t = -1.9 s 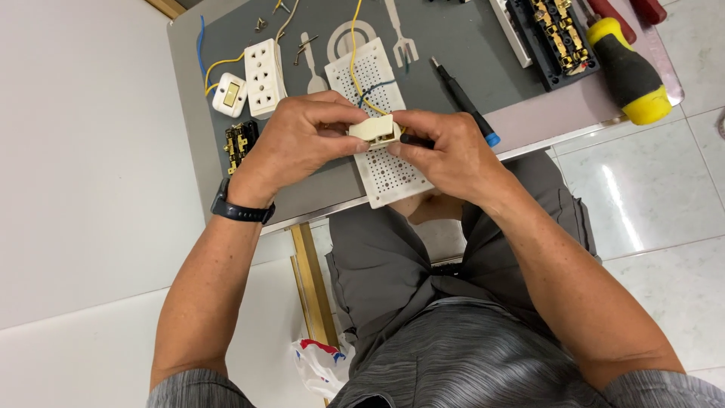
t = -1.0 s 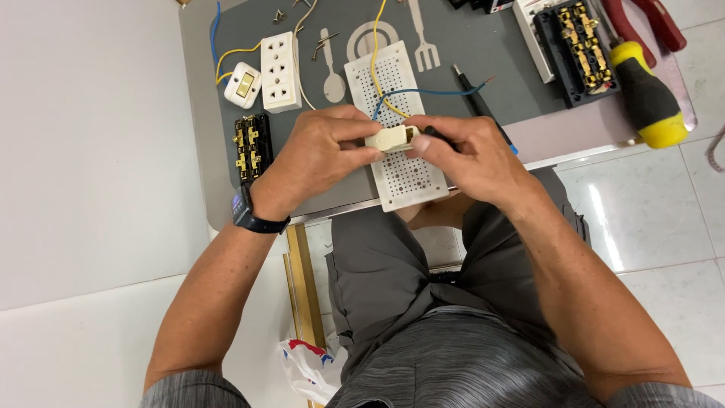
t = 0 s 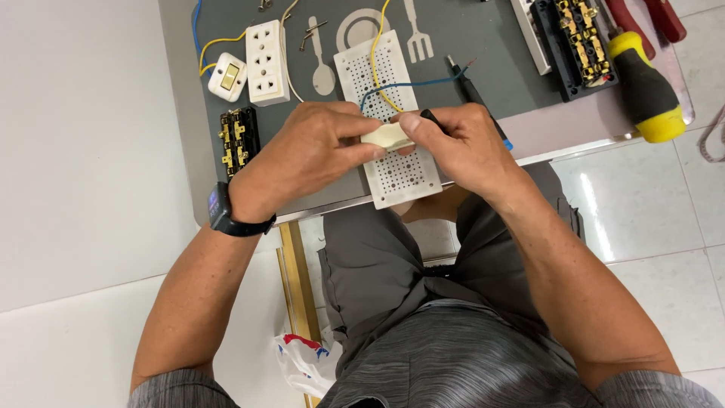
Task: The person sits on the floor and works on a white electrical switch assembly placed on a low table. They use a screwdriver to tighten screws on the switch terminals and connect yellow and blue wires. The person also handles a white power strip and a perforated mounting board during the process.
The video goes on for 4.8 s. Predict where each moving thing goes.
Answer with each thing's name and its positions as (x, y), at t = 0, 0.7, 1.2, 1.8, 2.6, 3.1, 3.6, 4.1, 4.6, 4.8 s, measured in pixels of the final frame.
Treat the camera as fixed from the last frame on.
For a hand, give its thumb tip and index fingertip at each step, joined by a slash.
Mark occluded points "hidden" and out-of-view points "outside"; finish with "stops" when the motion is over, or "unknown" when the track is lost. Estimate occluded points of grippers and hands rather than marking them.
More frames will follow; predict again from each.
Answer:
white fuse holder base with yellow and blue wires: (394, 144) (391, 143) (391, 142) (401, 133) (400, 132) (400, 127) (393, 131) stops
white fuse holder cover: (386, 135) (384, 135) (383, 134) (392, 120) (388, 125) (392, 121) (378, 114) (381, 127) stops
slim black screwdriver: (434, 120) (433, 117) (430, 112) (442, 92) (442, 104) (446, 92) (446, 119) (439, 119) stops
left hand: (378, 152)/(389, 128) (384, 153)/(388, 127) (383, 151)/(385, 114) (394, 152)/(387, 106) (403, 146)/(402, 105) (420, 135)/(419, 105) (373, 135)/(389, 96) (378, 149)/(391, 110) stops
right hand: (403, 120)/(396, 141) (399, 133)/(392, 125) (395, 123)/(385, 119) (409, 99)/(406, 123) (426, 100)/(403, 95) (405, 115)/(408, 99) (404, 144)/(402, 108) (409, 140)/(401, 108) (406, 135)/(398, 99) (405, 132)/(397, 95)

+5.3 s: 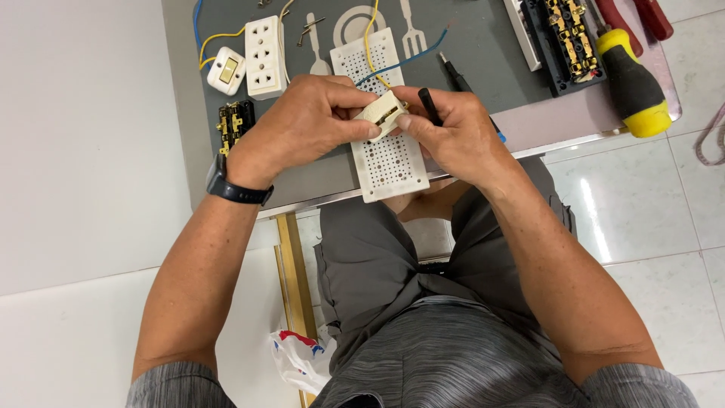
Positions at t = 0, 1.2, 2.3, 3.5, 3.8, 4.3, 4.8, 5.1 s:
white fuse holder base with yellow and blue wires: (387, 121) (385, 123) (378, 118) (386, 113) (388, 115) (380, 126) (369, 128) (377, 122)
white fuse holder cover: (378, 110) (381, 116) (372, 105) (379, 101) (380, 105) (377, 114) (317, 96) (320, 102)
slim black screwdriver: (431, 108) (431, 100) (436, 103) (439, 104) (432, 113) (425, 114) (415, 126) (433, 108)
left hand: (377, 129)/(383, 126) (382, 139)/(379, 106) (366, 130)/(361, 85) (376, 120)/(383, 82) (380, 124)/(393, 89) (377, 124)/(388, 98) (314, 83)/(313, 109) (305, 91)/(314, 85)
right hand: (400, 119)/(392, 93) (388, 114)/(388, 104) (402, 109)/(391, 89) (397, 119)/(396, 87) (392, 130)/(393, 100) (390, 134)/(389, 107) (382, 138)/(378, 110) (394, 130)/(385, 112)

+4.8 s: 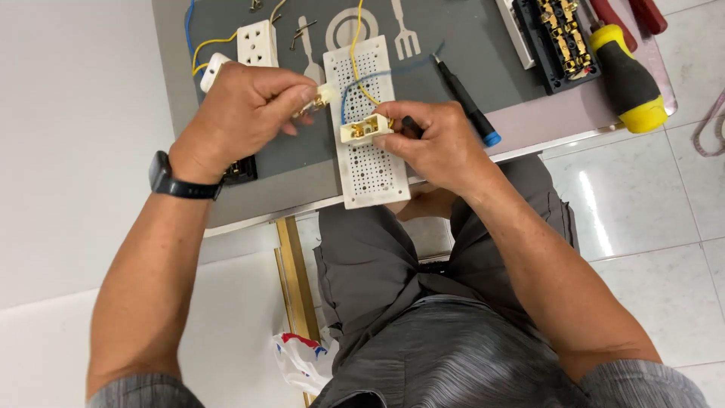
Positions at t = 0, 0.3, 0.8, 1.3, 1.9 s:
white fuse holder base with yellow and blue wires: (366, 130) (374, 124) (375, 121) (378, 116) (381, 121)
white fuse holder cover: (313, 100) (316, 106) (319, 144) (314, 144) (319, 172)
slim black screwdriver: (412, 127) (430, 109) (427, 106) (434, 104) (440, 108)
left hand: (310, 87)/(310, 113) (301, 94)/(309, 89) (334, 141)/(328, 114) (318, 155)/(307, 138) (316, 184)/(316, 179)
right hand: (380, 140)/(375, 112) (391, 131)/(382, 114) (392, 134)/(381, 107) (393, 132)/(385, 103) (393, 134)/(388, 106)

